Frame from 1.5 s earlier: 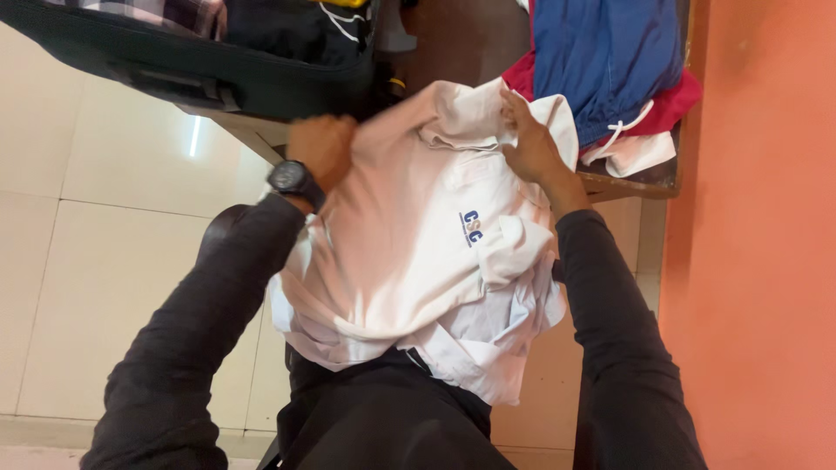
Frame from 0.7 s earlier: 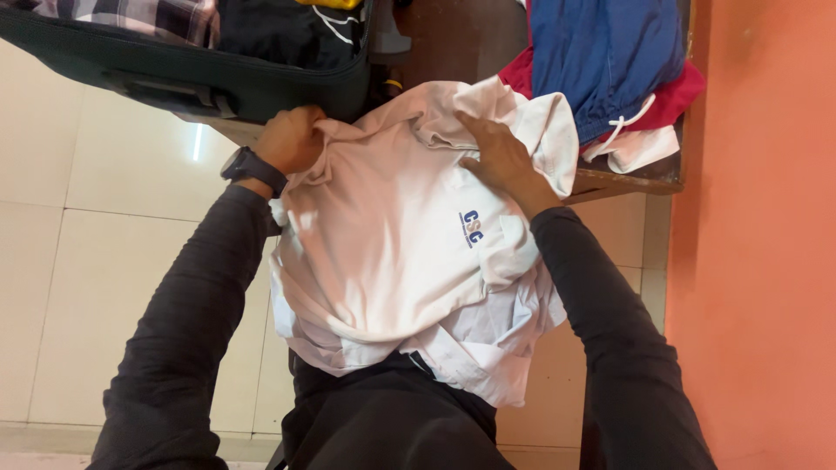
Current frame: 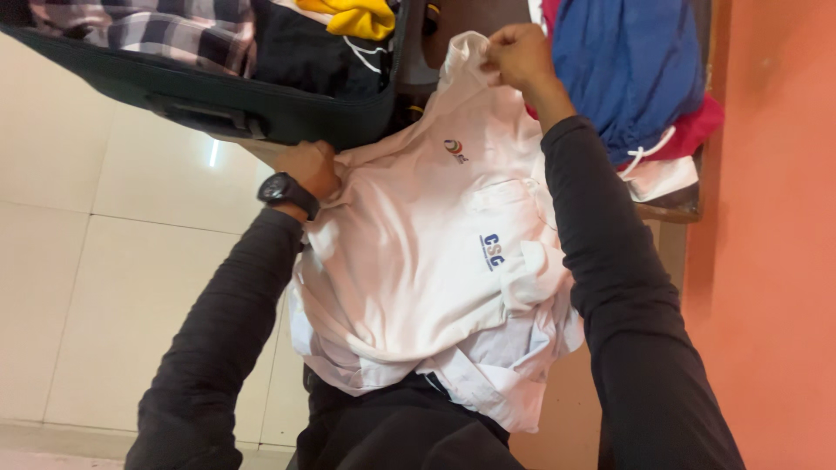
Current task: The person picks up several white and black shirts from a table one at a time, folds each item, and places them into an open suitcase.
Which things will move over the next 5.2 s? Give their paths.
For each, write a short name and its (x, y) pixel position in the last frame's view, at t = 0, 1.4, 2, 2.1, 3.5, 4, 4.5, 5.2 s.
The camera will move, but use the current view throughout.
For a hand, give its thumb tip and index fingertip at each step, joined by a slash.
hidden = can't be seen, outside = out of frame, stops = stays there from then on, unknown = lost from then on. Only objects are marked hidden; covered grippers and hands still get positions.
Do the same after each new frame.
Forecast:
white polo shirt with CSC logo: (434, 225) (443, 220) (444, 219) (446, 267) (468, 207) (460, 216) (460, 215) (447, 236)
left hand: (336, 164)/(324, 159) (555, 303)/(555, 284) (504, 314)/(520, 301) (462, 256)/(475, 241) (300, 130)/(292, 129) (324, 135)/(317, 140) (333, 179)/(329, 180) (329, 174)/(322, 171)
right hand: (487, 50)/(487, 49) (571, 153)/(570, 161) (552, 164)/(561, 163) (542, 175)/(554, 164) (638, 131)/(660, 133) (547, 142)/(553, 121) (378, 321)/(361, 302) (448, 229)/(440, 209)

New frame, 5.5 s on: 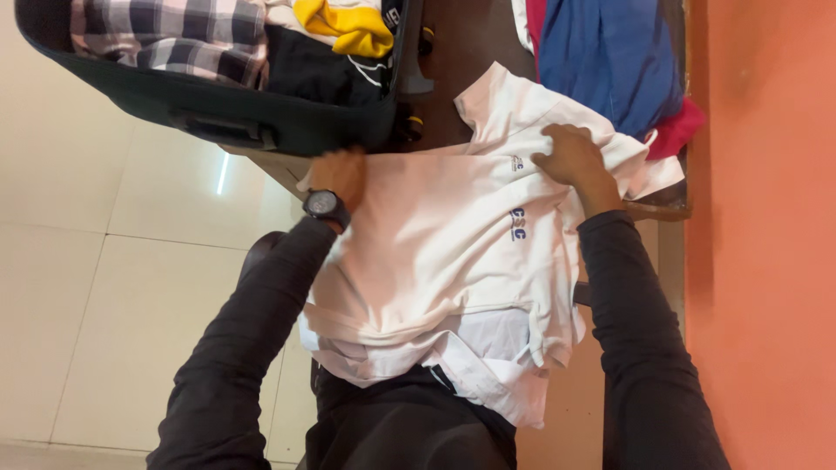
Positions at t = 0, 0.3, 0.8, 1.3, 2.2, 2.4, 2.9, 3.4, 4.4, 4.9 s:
left hand: (361, 172)/(361, 161) (407, 209)/(407, 164) (403, 188)/(409, 157) (405, 197)/(411, 160) (408, 195)/(418, 175) (408, 196)/(418, 173) (411, 198)/(419, 169) (412, 198)/(420, 166) (415, 197)/(421, 165) (419, 192)/(424, 162)
right hand: (531, 163)/(540, 138) (534, 167)/(540, 144) (548, 160)/(554, 143) (546, 166)/(554, 146) (542, 169)/(551, 148) (536, 171)/(544, 151) (500, 174)/(501, 157) (490, 143)/(482, 113) (502, 78)/(521, 64) (526, 83)/(535, 62)

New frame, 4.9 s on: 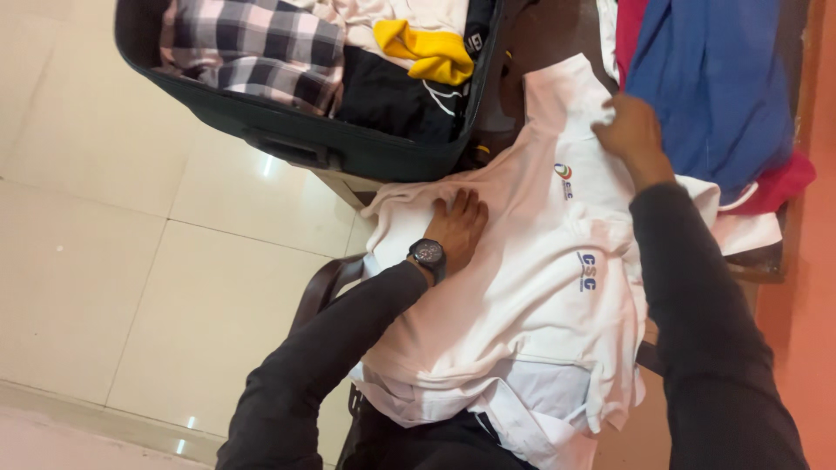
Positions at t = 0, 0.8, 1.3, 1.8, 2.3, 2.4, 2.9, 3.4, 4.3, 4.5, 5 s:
white polo shirt with CSC logo: (520, 261) (514, 260) (509, 259) (510, 261) (511, 261) (510, 261) (510, 259) (501, 282) (497, 286) stops
left hand: (470, 233)/(478, 203) (461, 235)/(473, 205) (459, 240)/(471, 206) (459, 238)/(471, 205) (458, 238)/(470, 205) (458, 237)/(470, 205) (460, 238)/(471, 206) (497, 249)/(510, 212) (511, 229)/(503, 226) (511, 224)/(506, 218) (514, 228)/(503, 224)
right hand: (594, 126)/(607, 105) (658, 211)/(665, 200) (625, 242)/(638, 243) (614, 235)/(627, 229) (606, 214)/(615, 215) (605, 213)/(614, 215) (587, 214)/(595, 208) (535, 218)/(534, 212) (519, 230)/(526, 224) (522, 224)/(531, 219) (515, 221)/(518, 246)

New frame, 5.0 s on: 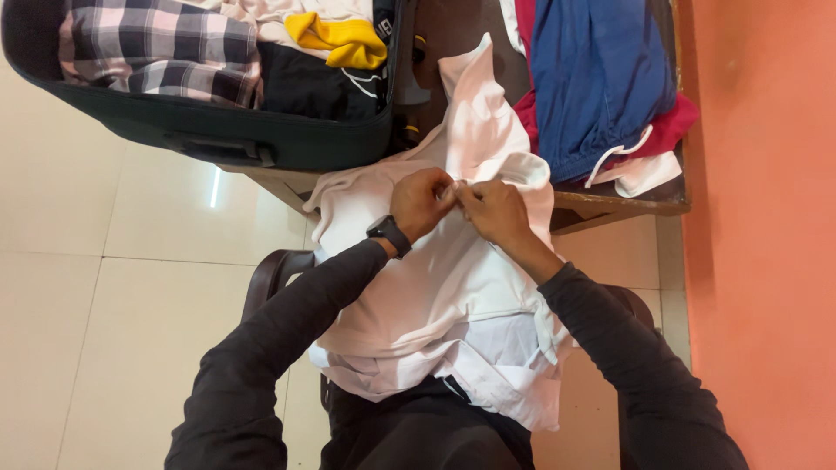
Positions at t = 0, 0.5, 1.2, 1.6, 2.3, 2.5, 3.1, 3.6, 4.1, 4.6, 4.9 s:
left hand: (458, 191)/(448, 190) (459, 208)/(455, 205) (457, 209)/(461, 192) (459, 214)/(467, 176) (456, 214)/(465, 174) (455, 212)/(463, 175) (455, 214)/(464, 177) (459, 208)/(470, 177) (439, 184)/(437, 177) (436, 185)/(434, 180) (435, 187)/(433, 160)
right hand: (456, 183)/(465, 207) (465, 188)/(459, 203) (483, 179)/(489, 176) (475, 183)/(476, 184) (472, 179)/(474, 174) (477, 178)/(477, 176) (477, 177)/(480, 177) (478, 179)/(479, 173) (481, 188)/(491, 190) (491, 174)/(507, 156) (477, 186)/(477, 181)

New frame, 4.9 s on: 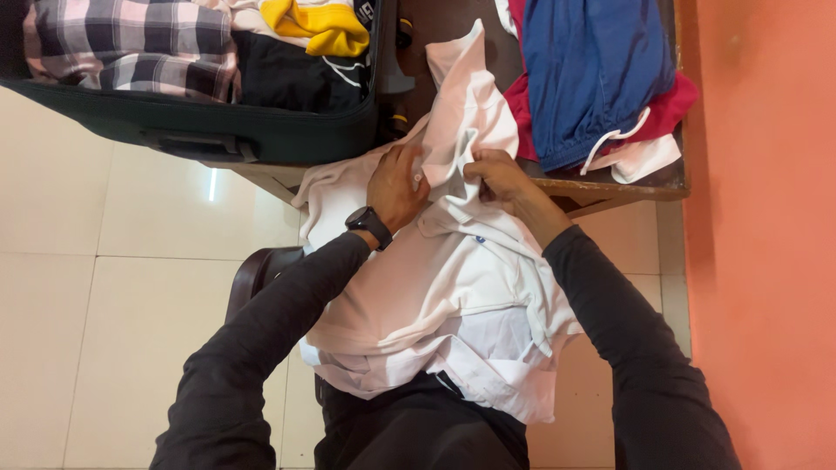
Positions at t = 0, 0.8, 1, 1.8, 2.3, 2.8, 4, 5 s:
left hand: (422, 178)/(420, 149) (431, 191)/(429, 181) (426, 179)/(425, 174) (428, 167)/(430, 166) (416, 165)/(417, 162) (410, 161)/(412, 158) (420, 138)/(419, 151) (463, 191)/(452, 158)
right hand: (466, 177)/(466, 171) (484, 157)/(489, 150) (476, 163)/(486, 154) (479, 148)/(491, 139) (482, 157)/(479, 157) (463, 168)/(465, 151) (468, 160)/(462, 154) (481, 133)/(469, 137)

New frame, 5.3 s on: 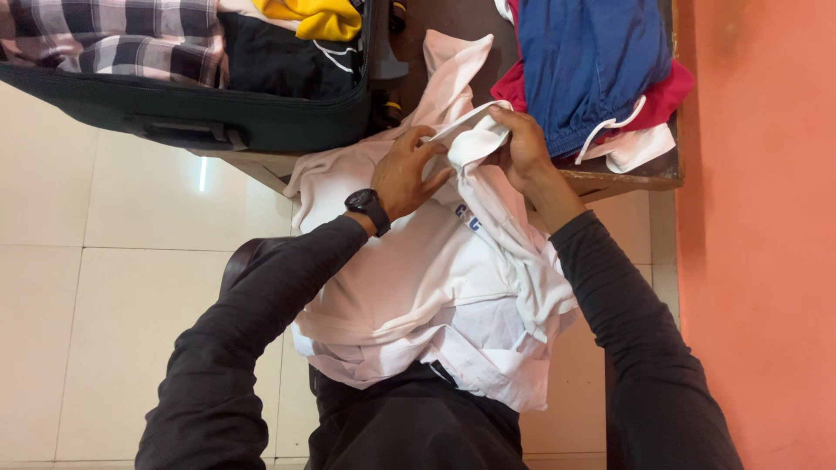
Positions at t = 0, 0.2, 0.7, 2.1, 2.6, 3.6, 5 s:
white polo shirt with CSC logo: (431, 235) (431, 235) (432, 233) (430, 233) (430, 231) (477, 233) (480, 241)
left hand: (452, 176)/(443, 149) (455, 178)/(445, 146) (439, 173)/(442, 166) (435, 164)/(429, 160) (429, 147)/(420, 122) (477, 265)/(496, 233) (447, 282)/(469, 261)
right hand: (496, 108)/(478, 114) (494, 109)/(472, 117) (499, 141)/(495, 111) (493, 125)/(503, 124) (483, 129)/(485, 111) (548, 75)/(539, 69) (643, 71)/(639, 65)

